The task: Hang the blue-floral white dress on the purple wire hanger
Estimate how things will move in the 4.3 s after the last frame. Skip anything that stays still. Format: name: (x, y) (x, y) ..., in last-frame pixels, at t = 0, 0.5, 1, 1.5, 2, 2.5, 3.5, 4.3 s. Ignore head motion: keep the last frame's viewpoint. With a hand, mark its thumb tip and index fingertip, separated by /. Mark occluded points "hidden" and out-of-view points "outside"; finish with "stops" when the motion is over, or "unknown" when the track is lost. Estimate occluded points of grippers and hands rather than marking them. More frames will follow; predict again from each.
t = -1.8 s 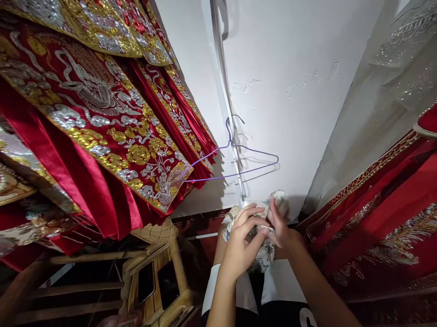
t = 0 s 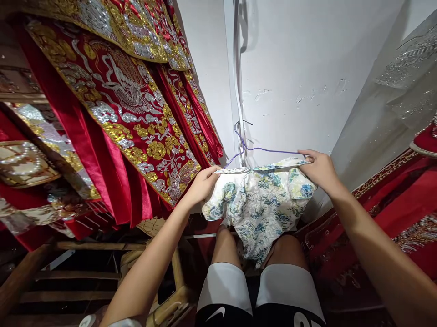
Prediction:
blue-floral white dress: (259, 202) (253, 203) (247, 204) (231, 219) (204, 262) (246, 200) (237, 205) (246, 198)
purple wire hanger: (251, 156) (251, 156) (251, 156) (188, 174) (198, 207) (258, 153) (239, 161) (239, 161)

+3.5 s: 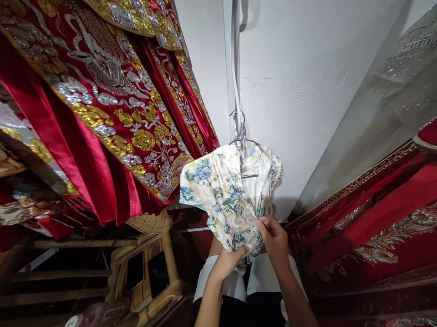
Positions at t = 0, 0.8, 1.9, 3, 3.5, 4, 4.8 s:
blue-floral white dress: (232, 200) (243, 192) (245, 196) (255, 206) (267, 236) (279, 229) (252, 208)
left hand: (247, 245)/(244, 231) (250, 232)/(252, 236) (242, 162)/(246, 162) (217, 196)/(217, 200) (275, 234)/(284, 223) (252, 239)/(243, 240) (205, 194)/(202, 192)
right hand: (258, 221)/(258, 222) (253, 228)/(250, 234) (251, 169)/(244, 168) (275, 223)/(278, 230) unknown

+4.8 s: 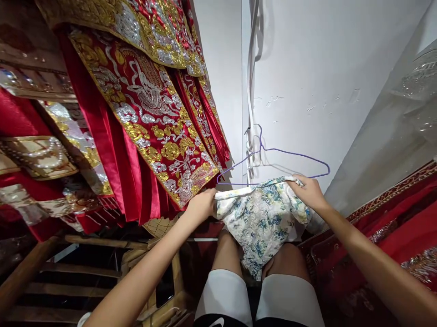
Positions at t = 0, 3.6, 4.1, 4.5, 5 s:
blue-floral white dress: (263, 220) (220, 247) (245, 204) (243, 210) (248, 206)
purple wire hanger: (266, 164) hidden (257, 163) (253, 167) (253, 167)
right hand: (288, 181)/(290, 188) (270, 259)/(268, 204) (273, 238)/(262, 237) (255, 242)/(259, 255) (249, 240)/(256, 258)

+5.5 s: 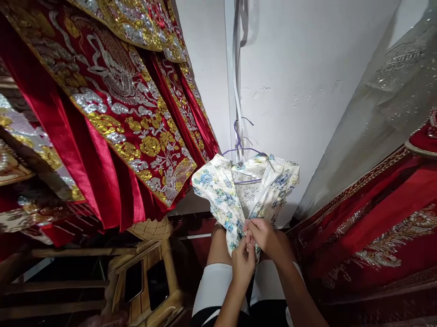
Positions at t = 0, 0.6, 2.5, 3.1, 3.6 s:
blue-floral white dress: (244, 195) (245, 200) (257, 234) (252, 223) (242, 216)
left hand: (254, 243)/(255, 246) (258, 230)/(258, 230) (256, 219)/(257, 209) (231, 237)/(229, 241) (204, 209)/(208, 204)
right hand: (243, 219)/(244, 231) (246, 165)/(244, 175) unknown

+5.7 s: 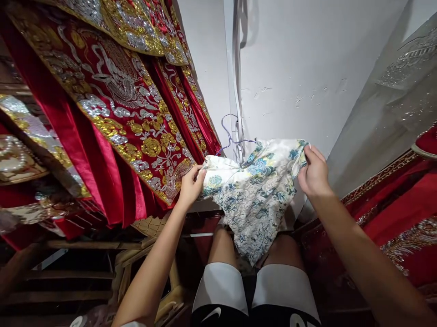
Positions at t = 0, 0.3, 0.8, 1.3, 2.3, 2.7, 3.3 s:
blue-floral white dress: (254, 193) (232, 211) (197, 266) (227, 209) (238, 200) (237, 202) (245, 197)
purple wire hanger: (236, 147) (188, 184) (171, 221) (250, 170) (241, 164) stops
left hand: (206, 172)/(208, 171) (206, 173)/(211, 177) (205, 180)/(227, 181) unknown
right hand: (302, 147)/(293, 148) (256, 215)/(242, 209) (231, 217)/(224, 190) (266, 194)/(278, 164) (248, 232)/(254, 235) (260, 229)/(258, 233) (255, 224)/(253, 228)

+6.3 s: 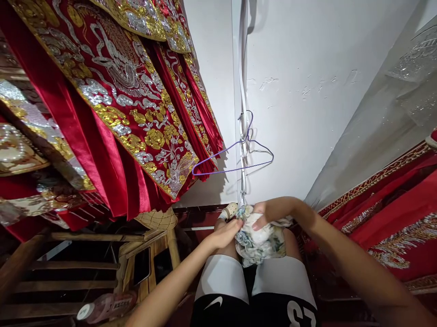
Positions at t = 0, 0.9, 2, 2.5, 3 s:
blue-floral white dress: (258, 236) (249, 205) (262, 201) (263, 195) (257, 196)
left hand: (246, 218)/(248, 232) (208, 196)/(209, 188) (217, 164)/(221, 168) (214, 148)/(209, 156) (206, 162)/(203, 172)
right hand: (255, 233)/(259, 233) (278, 177)/(269, 176) (303, 168)/(300, 165) (291, 161)/(288, 167) (274, 181)/(278, 182)

